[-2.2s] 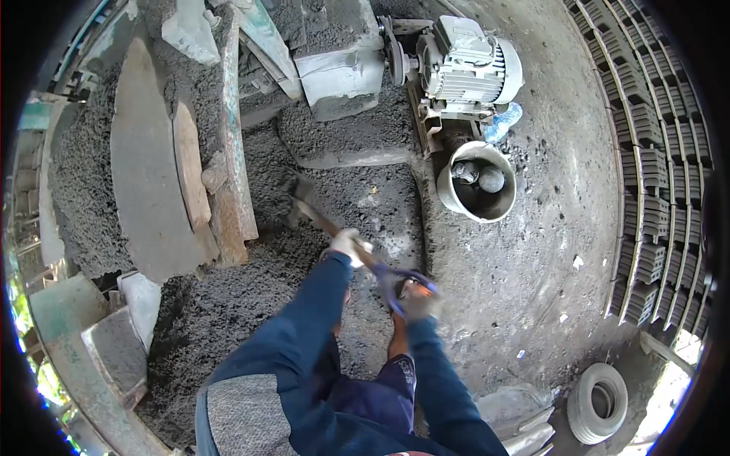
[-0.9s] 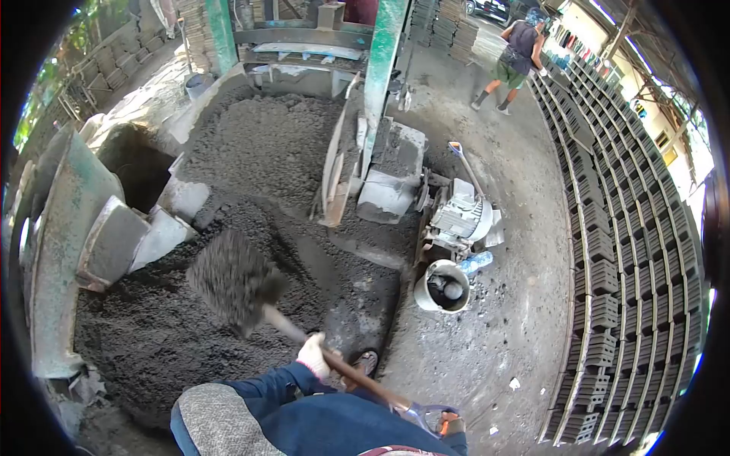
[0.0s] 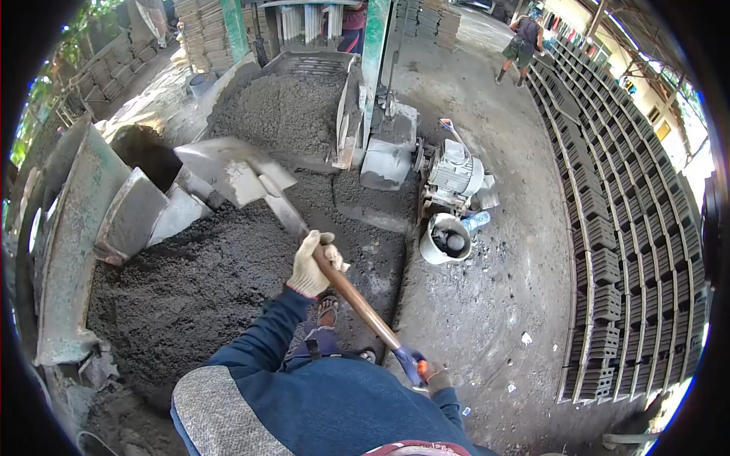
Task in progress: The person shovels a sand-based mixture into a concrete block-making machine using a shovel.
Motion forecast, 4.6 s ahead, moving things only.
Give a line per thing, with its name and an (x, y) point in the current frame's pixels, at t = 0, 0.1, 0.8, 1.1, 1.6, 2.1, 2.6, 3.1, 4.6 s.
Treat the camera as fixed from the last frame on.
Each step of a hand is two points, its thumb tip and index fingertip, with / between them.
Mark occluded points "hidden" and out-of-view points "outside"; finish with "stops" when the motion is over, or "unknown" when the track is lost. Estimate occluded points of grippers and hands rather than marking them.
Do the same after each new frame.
shovel with wooden shaft and blue-orange D-grip: (322, 260) (329, 243) (324, 169) (314, 135) (318, 220) (318, 269) (294, 222) (309, 145) (308, 125)
left hand: (310, 232)/(332, 237) (318, 216)/(344, 222) (326, 136)/(327, 139) (315, 102)/(316, 104) (328, 208)/(321, 215) (305, 246)/(325, 261) (288, 159)/(305, 177) (307, 96)/(313, 111) (295, 98)/(296, 103)
right hand: (425, 368)/(425, 365) (425, 370)/(426, 369) (398, 300)/(387, 307) (353, 208)/(346, 213) (397, 378)/(397, 378) (383, 429)/(370, 424) (312, 346)/(318, 343) (330, 216)/(329, 220) (380, 174)/(388, 175)

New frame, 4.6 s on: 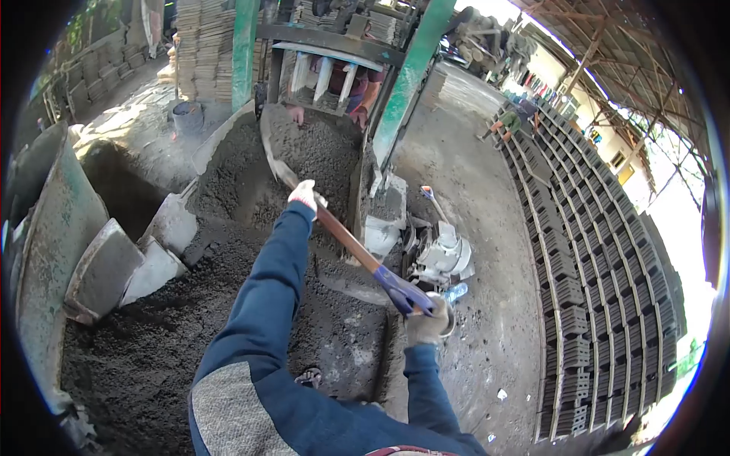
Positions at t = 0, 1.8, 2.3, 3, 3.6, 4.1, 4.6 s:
shovel with wooden shaft and blue-orange D-grip: (335, 227) (318, 345) (292, 377) (336, 372) (325, 354) (303, 383) (311, 360)
left hand: (312, 181)/(312, 187) (309, 331)/(314, 337) (318, 363)/(322, 368) (359, 369)/(360, 374) (322, 341)/(325, 345) (328, 369)/(330, 373) (340, 351)/(344, 357)
right hand: (420, 298)/(427, 299) (379, 363)/(384, 360) (390, 426)/(389, 422) (431, 428)/(432, 421) (392, 391)/(394, 385) (404, 427)/(400, 430) (413, 396)/(412, 400)

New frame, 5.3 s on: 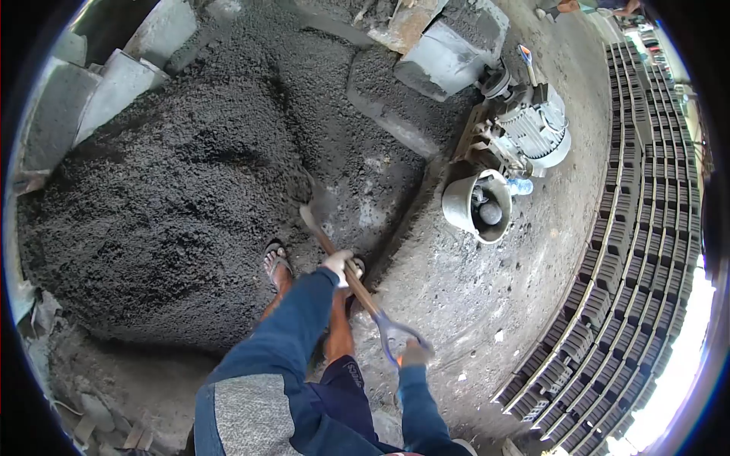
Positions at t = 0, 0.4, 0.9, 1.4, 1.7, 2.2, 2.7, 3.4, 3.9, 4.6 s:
shovel with wooden shaft and blue-orange D-grip: (347, 271) (317, 290) (352, 90) (150, 198) (235, 327) (207, 313) (125, 266) (248, 325) (252, 205) (144, 73)
left hand: (355, 256)/(356, 262) (338, 290)/(343, 292) (530, 253)/(487, 277) (264, 346)/(299, 340) (169, 327)/(185, 336) (180, 295)/(186, 302) (106, 236)/(109, 239) (226, 297)/(231, 303) (270, 243)/(268, 257) (63, 119)/(98, 171)
right hand: (412, 346)/(417, 341) (409, 374)/(411, 373) (461, 374)/(455, 371) (417, 405)/(422, 409) (449, 331)/(446, 327) (415, 351)/(410, 358) (212, 291)/(215, 295) (382, 374)/(389, 374) (395, 379)/(405, 380) (368, 358)/(372, 348)

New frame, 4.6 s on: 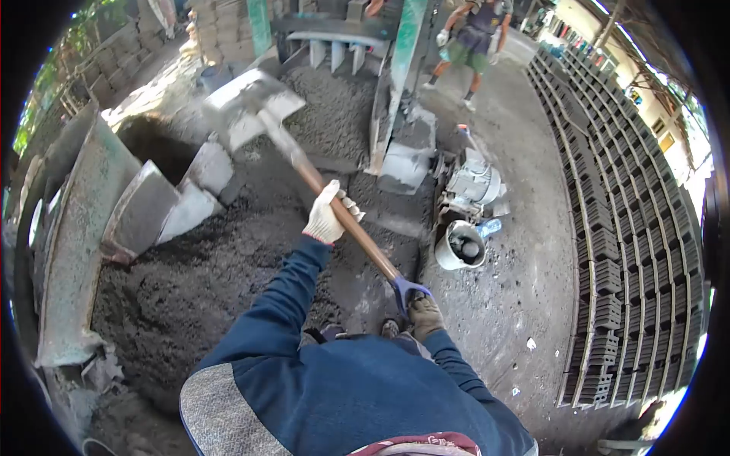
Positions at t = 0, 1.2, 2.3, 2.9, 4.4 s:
shovel with wooden shaft and blue-orange D-grip: (317, 186) (289, 182) (302, 169) (336, 185) (422, 248)
left hand: (334, 185)/(337, 196) (328, 390)/(337, 389) (301, 350)/(303, 353) (293, 349)/(297, 352) (418, 245)/(417, 249)
right hand: (409, 315)/(408, 306) (299, 195)/(305, 200) (311, 175)/(315, 175) (351, 197)/(355, 195) (468, 284)/(465, 289)

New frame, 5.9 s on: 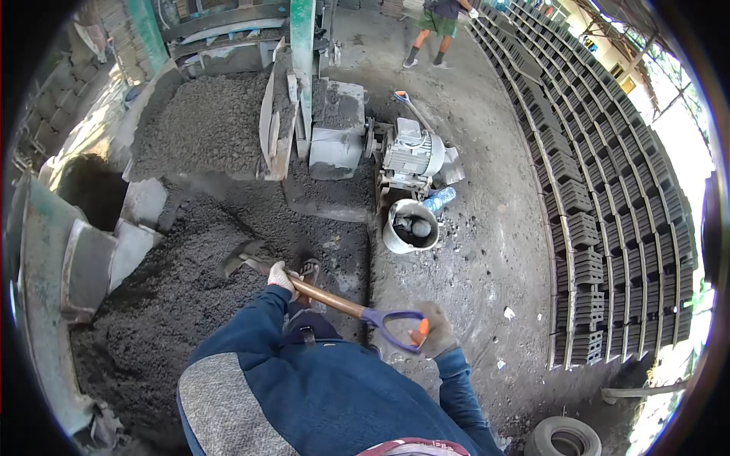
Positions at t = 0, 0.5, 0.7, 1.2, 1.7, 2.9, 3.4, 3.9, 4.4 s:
shovel with wooden shaft and blue-orange D-grip: (322, 296) (293, 348) (296, 354) (252, 298) (256, 229) (275, 340) (271, 362) (281, 321) (213, 225)
left hand: (279, 261)/(287, 267) (249, 322)/(262, 328) (247, 336)/(259, 338) (247, 305)/(258, 311) (218, 184)/(244, 193) (233, 308)/(268, 323) (238, 312)/(268, 320) (248, 278)/(276, 290) (204, 148)/(225, 163)
right hand: (413, 329)/(416, 311) (397, 344)/(403, 337) (398, 335)/(402, 328) (403, 368)/(404, 370) (383, 364)/(379, 370) (386, 447)/(384, 448) outside (382, 442)/(377, 441) (254, 351)/(260, 341)

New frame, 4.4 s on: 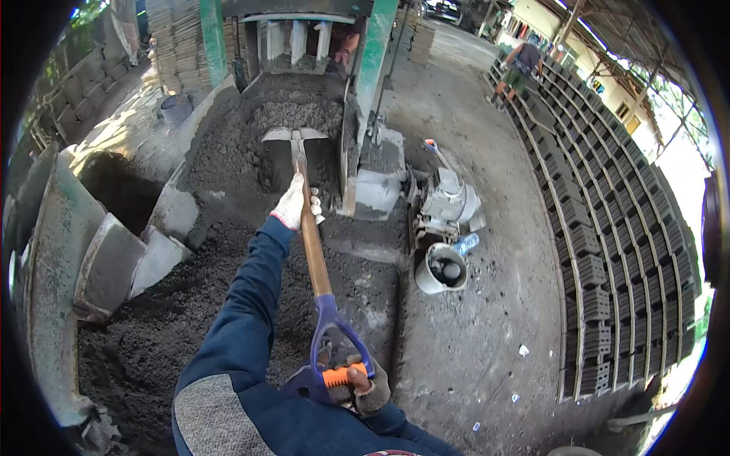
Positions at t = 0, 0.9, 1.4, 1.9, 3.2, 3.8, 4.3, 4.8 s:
shovel with wooden shaft and blue-orange D-grip: (313, 249) (431, 189) (319, 143) (313, 217) (385, 338) (302, 371) (279, 274) (344, 348)
left hand: (298, 173)/(315, 191) (344, 177)/(393, 188) (281, 127)/(292, 134) (306, 186)/(312, 195) (382, 322)/(387, 324) (284, 354)/(290, 357) (303, 266)/(302, 273) (348, 335)/(353, 336)

